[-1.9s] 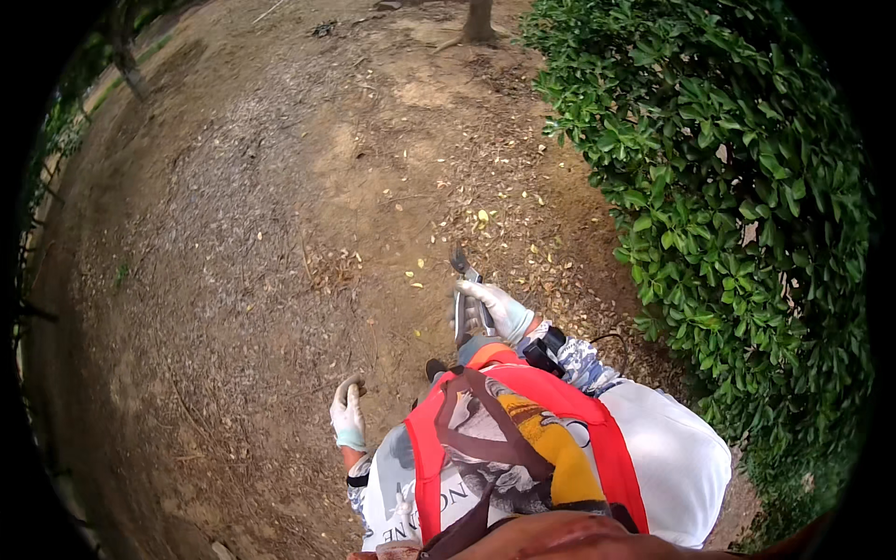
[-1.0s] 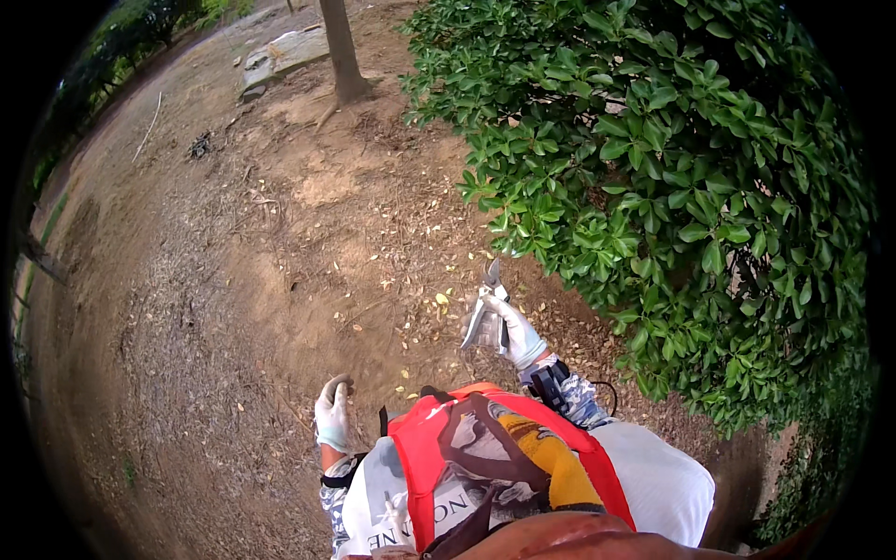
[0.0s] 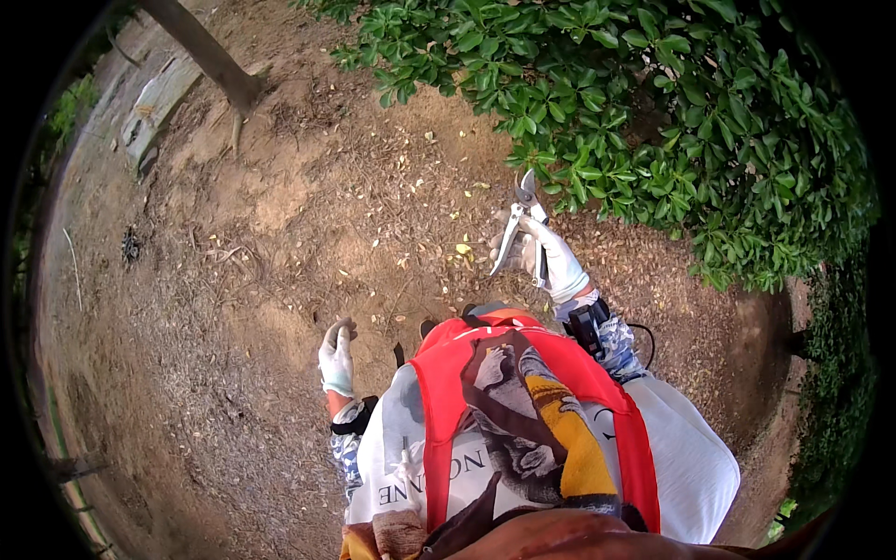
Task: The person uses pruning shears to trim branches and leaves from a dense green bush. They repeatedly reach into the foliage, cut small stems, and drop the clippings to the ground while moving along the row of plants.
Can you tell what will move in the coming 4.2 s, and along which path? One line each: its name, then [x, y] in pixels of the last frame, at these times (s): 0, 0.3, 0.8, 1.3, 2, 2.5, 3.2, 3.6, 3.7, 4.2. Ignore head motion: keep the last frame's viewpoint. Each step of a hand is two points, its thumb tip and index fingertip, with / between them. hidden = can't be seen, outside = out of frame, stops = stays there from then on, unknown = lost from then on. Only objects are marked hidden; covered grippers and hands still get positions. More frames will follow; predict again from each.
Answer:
silver pruning shears: [522, 218] [524, 193] [492, 136] [504, 25] outside [525, 2] outside outside stops
left hand: [343, 327]/[347, 319] [354, 291]/[359, 286] [363, 195]/[369, 194] [350, 166]/[358, 166] [331, 152]/[341, 152] [327, 163]/[337, 163] [335, 160]/[344, 160] stops
right hand: [528, 219]/[505, 217] [528, 197]/[503, 191] [502, 149]/[474, 138] [521, 25]/[482, 29] outside [543, 13]/outside outside outside outside/[480, 2] outside

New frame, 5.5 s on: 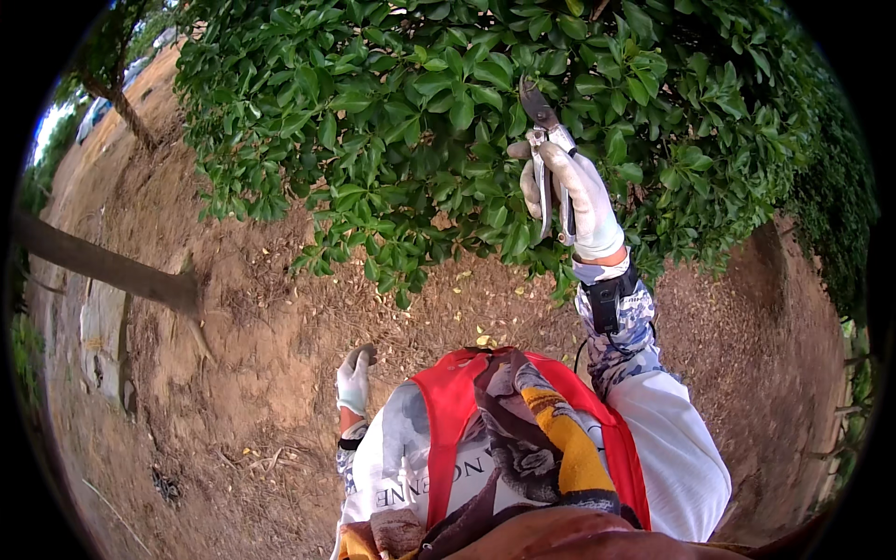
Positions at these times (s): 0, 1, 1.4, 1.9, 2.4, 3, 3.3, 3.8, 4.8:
silver pruning shears: [545, 144] [663, 140] [643, 125] [627, 109] [632, 109] [674, 130] [644, 119] [644, 126] [625, 130]
right hand: [555, 145]/[517, 158] [701, 147]/[619, 126] [683, 125]/[603, 116] [659, 101]/[596, 100] [660, 104]/[598, 108] [700, 135]/[640, 115] [666, 119]/[616, 112] [656, 118]/[615, 124] [633, 117]/[597, 126]

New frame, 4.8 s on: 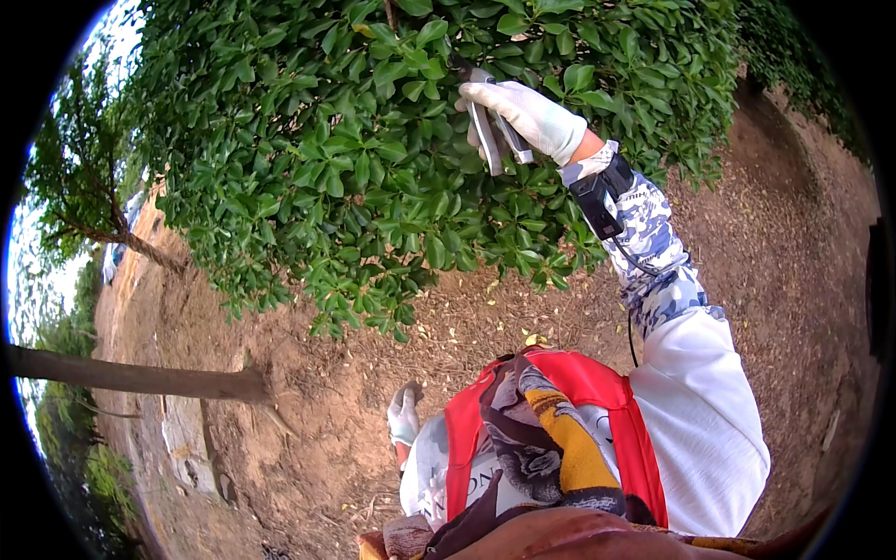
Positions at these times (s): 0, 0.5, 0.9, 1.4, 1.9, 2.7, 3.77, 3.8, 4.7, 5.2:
silver pruning shears: [483, 102] [480, 116] [489, 114] [518, 126] [514, 93] [489, 110] [478, 117] [479, 118] [499, 125] [501, 135]
left hand: [408, 389]/[412, 383] [369, 297]/[369, 283] [424, 176]/[366, 126] [426, 131]/[429, 112] [442, 191]/[452, 170] [447, 199]/[455, 181] [460, 198]/[457, 163] [461, 195]/[456, 154] [480, 161]/[440, 112] [483, 151]/[450, 105]
right hand: [470, 89]/[463, 114] [473, 106]/[463, 132] [488, 104]/[473, 133] [529, 128]/[501, 142] [525, 96]/[490, 105] [481, 119]/[476, 132] [473, 120]/[472, 136] [472, 121]/[474, 139] [496, 133]/[503, 162] [493, 149]/[504, 167]

